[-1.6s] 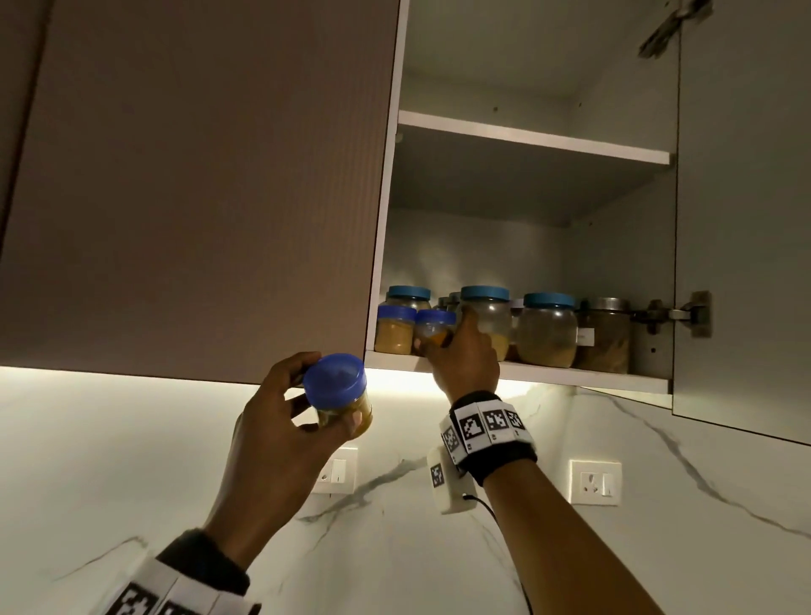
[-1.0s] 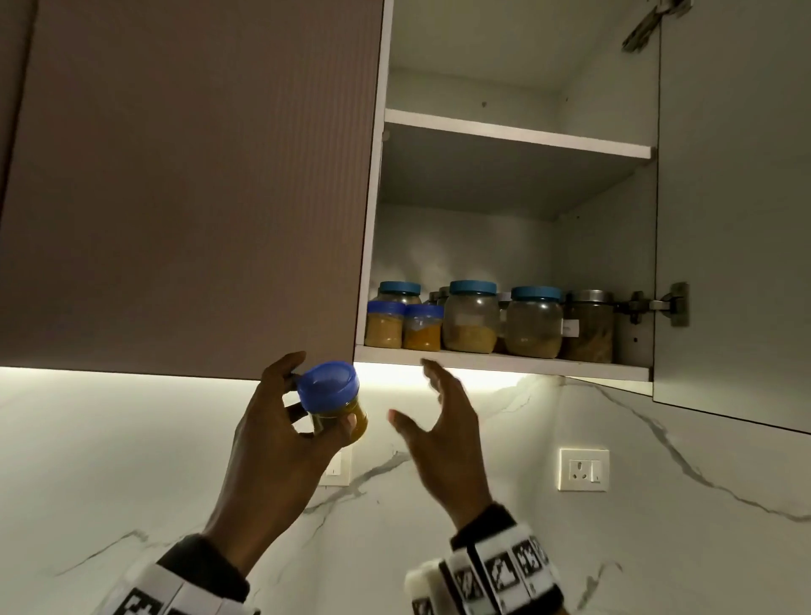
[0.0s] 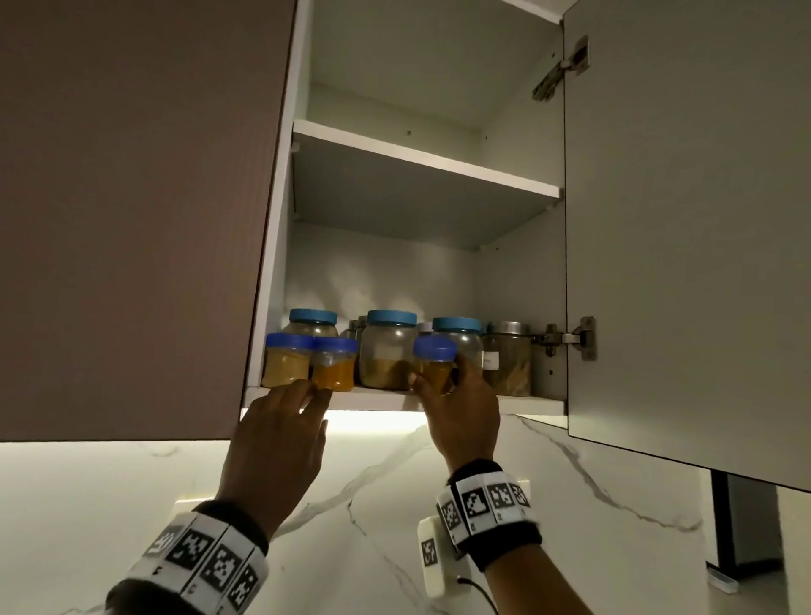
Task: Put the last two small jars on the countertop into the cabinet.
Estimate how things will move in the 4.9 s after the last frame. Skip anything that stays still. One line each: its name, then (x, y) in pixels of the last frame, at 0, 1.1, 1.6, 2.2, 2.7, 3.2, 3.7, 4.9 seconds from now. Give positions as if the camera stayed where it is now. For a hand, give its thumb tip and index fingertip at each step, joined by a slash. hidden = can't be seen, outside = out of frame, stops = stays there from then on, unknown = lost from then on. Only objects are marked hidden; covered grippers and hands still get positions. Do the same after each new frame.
left hand: (318, 442)/(318, 407) (321, 440)/(316, 410) (315, 440)/(321, 407) (311, 421)/(315, 399) (308, 426)/(308, 405) (319, 429)/(319, 410) (308, 438)/(312, 408) (321, 438)/(326, 405)
right hand: (412, 372)/(431, 365) (409, 371)/(434, 387) (441, 387)/(449, 388) (503, 369)/(517, 378) (485, 374)/(517, 369) (494, 356)/(505, 353) (454, 357)/(476, 348) (384, 327)/(396, 313)

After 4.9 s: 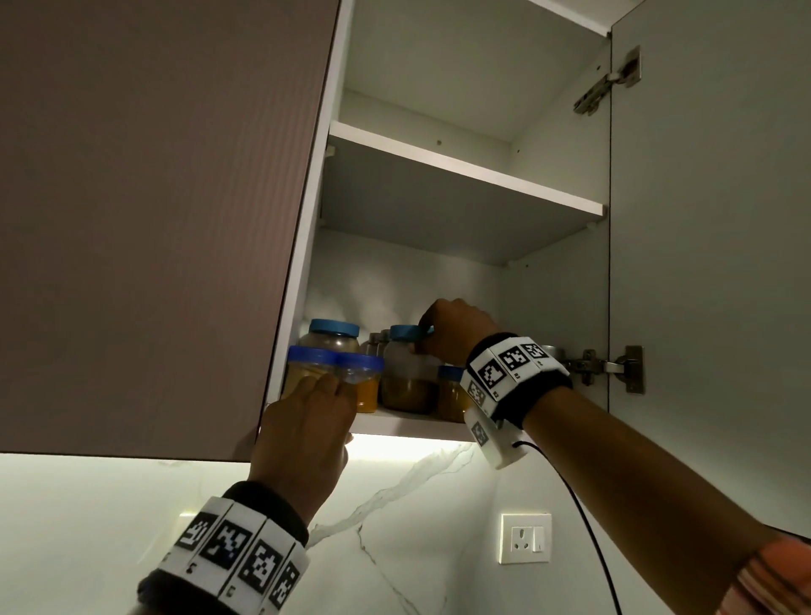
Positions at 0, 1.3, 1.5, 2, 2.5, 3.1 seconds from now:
left hand: (341, 464)/(349, 429) (335, 481)/(343, 430) (334, 484)/(341, 433) (338, 470)/(345, 432) (334, 469)/(341, 428) (330, 473)/(337, 425)
right hand: (412, 345)/(424, 329) (373, 362)/(363, 351) (374, 361)/(362, 351) (430, 324)/(441, 296) (442, 396)/(478, 374) (427, 400)/(471, 373)

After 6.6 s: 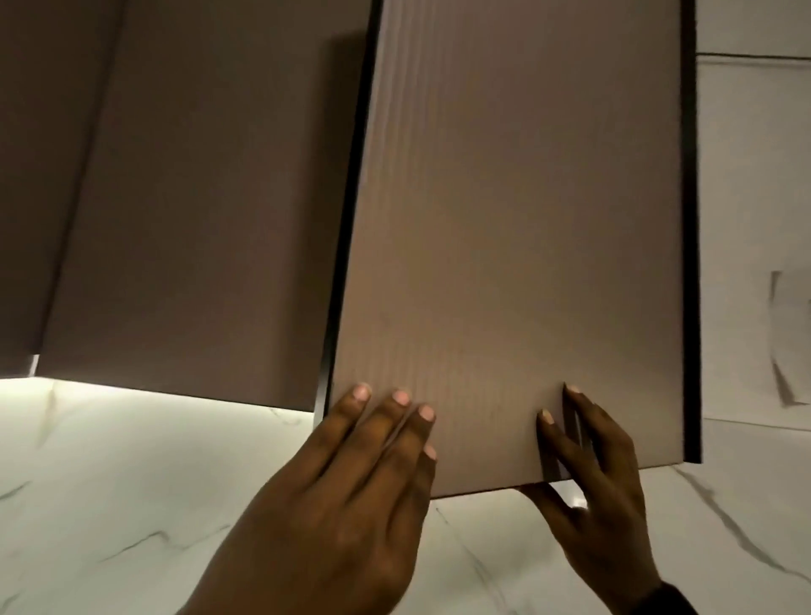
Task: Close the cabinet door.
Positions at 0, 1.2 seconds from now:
brown ribbed cabinet door: (517, 241) (494, 259)
left hand: (367, 490)/(380, 457) (345, 455)/(368, 407)
right hand: (528, 477)/(552, 404) (468, 439)/(475, 411)

